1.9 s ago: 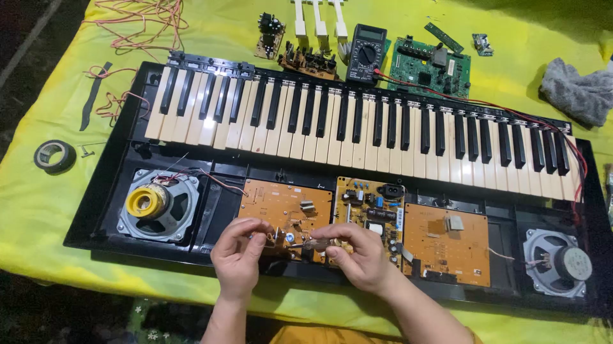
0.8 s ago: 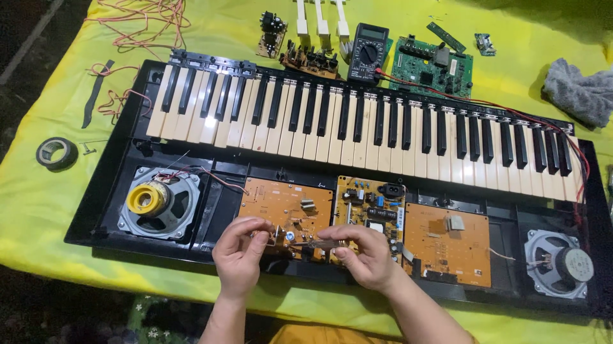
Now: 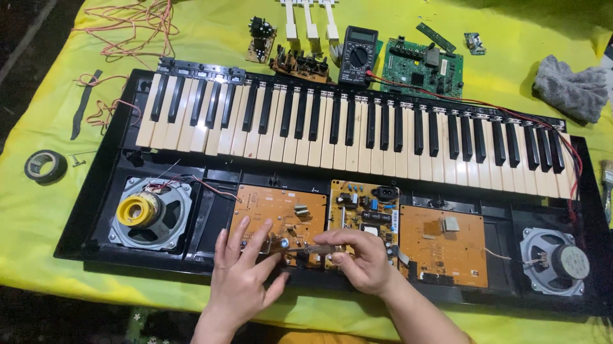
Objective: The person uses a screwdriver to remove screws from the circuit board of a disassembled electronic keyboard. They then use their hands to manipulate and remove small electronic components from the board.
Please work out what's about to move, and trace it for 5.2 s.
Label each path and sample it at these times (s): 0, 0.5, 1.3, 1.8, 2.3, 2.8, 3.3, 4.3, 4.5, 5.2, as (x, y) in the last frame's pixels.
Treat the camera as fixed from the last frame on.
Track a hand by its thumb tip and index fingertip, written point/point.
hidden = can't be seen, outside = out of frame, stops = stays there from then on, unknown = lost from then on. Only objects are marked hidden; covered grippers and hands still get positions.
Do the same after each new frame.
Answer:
small screwdriver with brass-colored cap: (315, 249) (314, 253) (311, 251) (311, 253) (295, 244) (293, 249) (277, 250) (273, 251) (268, 257) (265, 252)
left hand: (285, 273)/(281, 253) (290, 273)/(281, 252) (285, 268)/(277, 252) (284, 257)/(286, 246) (285, 253)/(289, 242) (290, 258)/(281, 250) (281, 265)/(284, 237) (281, 261)/(286, 245) (282, 262)/(283, 248) (280, 259)/(272, 238)
right hand: (333, 255)/(331, 243) (332, 261)/(329, 248) (326, 259)/(325, 247) (322, 261)/(322, 248) (301, 254)/(283, 237) (275, 262)/(286, 249) (263, 249)/(282, 248) (265, 251)/(282, 242) (272, 260)/(256, 251) (268, 261)/(275, 253)

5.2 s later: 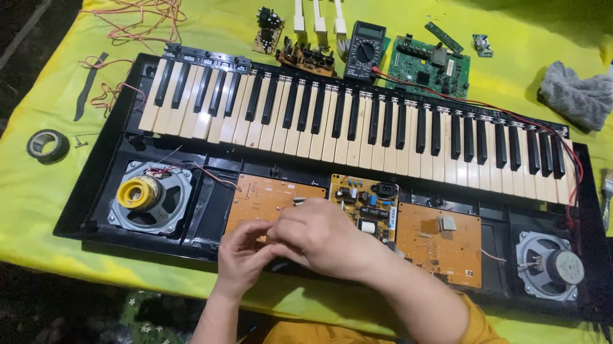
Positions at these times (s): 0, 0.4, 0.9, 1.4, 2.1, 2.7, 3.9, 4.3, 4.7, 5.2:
small screwdriver with brass-colored cap: (267, 239) (273, 236) (270, 242) (271, 243) (265, 244) (274, 241) (281, 247) (325, 167) (312, 176) (320, 176)
left hand: (279, 249)/(273, 228) (282, 244)/(278, 231) (290, 251)/(277, 234) (281, 249)/(275, 233) (278, 243)/(276, 231) (288, 246)/(286, 230) (281, 257)/(286, 237) (268, 241)/(266, 221) stops
right hand: (270, 248)/(277, 240) (271, 244)/(277, 228) (265, 256)/(275, 238) (266, 257)/(262, 238) (264, 237)/(266, 235) (275, 250)/(268, 236) (276, 248)/(277, 235) (322, 171)/(322, 162) (308, 181)/(306, 169) (317, 179)/(318, 167)

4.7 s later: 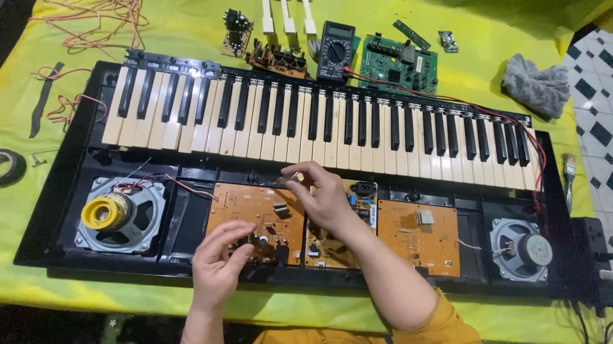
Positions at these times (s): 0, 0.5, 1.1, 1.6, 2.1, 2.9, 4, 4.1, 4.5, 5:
small screwdriver with brass-colored cap: (292, 179) (300, 178) (318, 179) (311, 183) (307, 186) (311, 183) stops
left hand: (253, 248)/(251, 231) (252, 246)/(250, 231) (253, 246)/(252, 232) (256, 247)/(254, 232) (258, 240)/(260, 226) (296, 190)/(300, 191) stops
right hand: (289, 183)/(286, 171) (298, 181)/(297, 169) (313, 183)/(313, 172) (305, 188)/(306, 177) (301, 191)/(301, 180) (302, 183)/(302, 174) (306, 188)/(303, 179) (304, 188)/(303, 180) (310, 184)/(301, 170) (302, 184)/(297, 171)

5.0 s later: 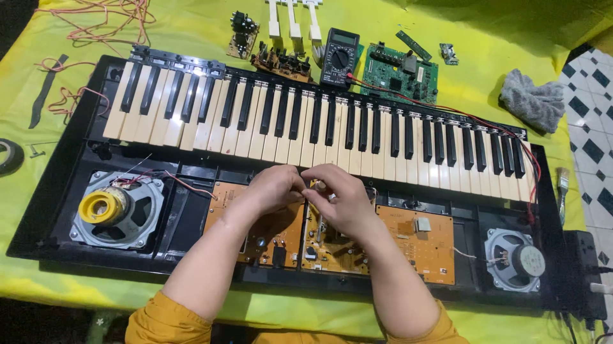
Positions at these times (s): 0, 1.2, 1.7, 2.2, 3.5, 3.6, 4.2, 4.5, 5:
left hand: (299, 197)/(301, 196) (315, 206)/(315, 191) (310, 201)/(315, 195) (319, 202)/(318, 187) (313, 200)/(317, 194) (315, 198)/(315, 194) (313, 199)/(322, 182) (318, 201)/(317, 177) (314, 184)/(317, 164)
right hand: (304, 189)/(301, 175) (310, 186)/(316, 176) (314, 193)/(309, 186) (307, 185)/(316, 181) (318, 197)/(314, 190) (316, 194)/(323, 192) (308, 190)/(312, 183) (307, 175)/(321, 174) (302, 173)/(320, 174)

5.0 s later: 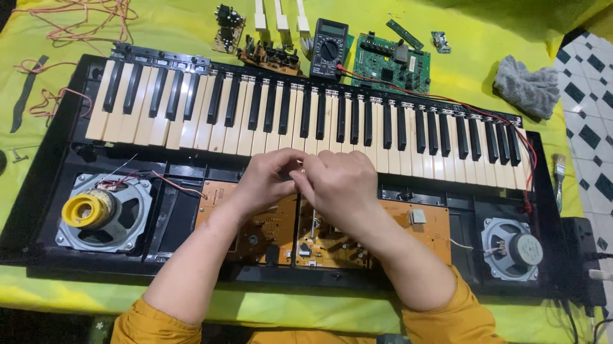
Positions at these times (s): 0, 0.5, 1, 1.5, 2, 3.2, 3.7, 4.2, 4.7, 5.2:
small screwdriver with brass-colored cap: (302, 172) (306, 179) (307, 177) (307, 179) (320, 212) (304, 178) (297, 219) (302, 218) stops
left hand: (308, 180)/(310, 160) (304, 187)/(317, 160) (303, 189)/(313, 171) (309, 192)/(313, 170) (277, 235)/(270, 199) (219, 241)/(214, 231) (243, 239)/(241, 231) (266, 234)/(262, 232) (265, 236)/(265, 230) (271, 236)/(268, 234)
right hand: (294, 169)/(312, 170) (310, 181)/(306, 168) (302, 184)/(303, 169) (298, 189)/(303, 171) (319, 215)/(323, 206) (308, 171)/(309, 175) (301, 210)/(305, 214) (310, 209)/(314, 211) stops

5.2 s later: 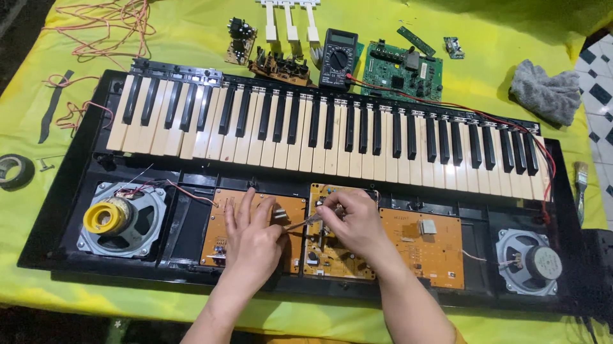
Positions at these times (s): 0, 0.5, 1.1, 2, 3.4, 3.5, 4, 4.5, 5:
small screwdriver with brass-colored cap: (314, 218) (314, 218) (314, 218) (314, 219) (313, 215) (313, 215) (310, 221) (298, 222) (299, 223)
left hand: (284, 236)/(280, 234) (278, 232)/(278, 230) (267, 225)/(269, 220) (282, 233)/(281, 232) (284, 226)/(279, 224) (283, 227)/(278, 224) (283, 229)/(280, 225) (284, 226)/(285, 222) (296, 227)/(294, 223)
right hand: (320, 209)/(324, 212) (323, 206)/(328, 210) (324, 207)/(328, 210) (324, 207)/(328, 209) (326, 203)/(330, 207) (327, 203)/(329, 208) (312, 213)/(320, 216) (284, 227)/(288, 220) (276, 230)/(292, 220)

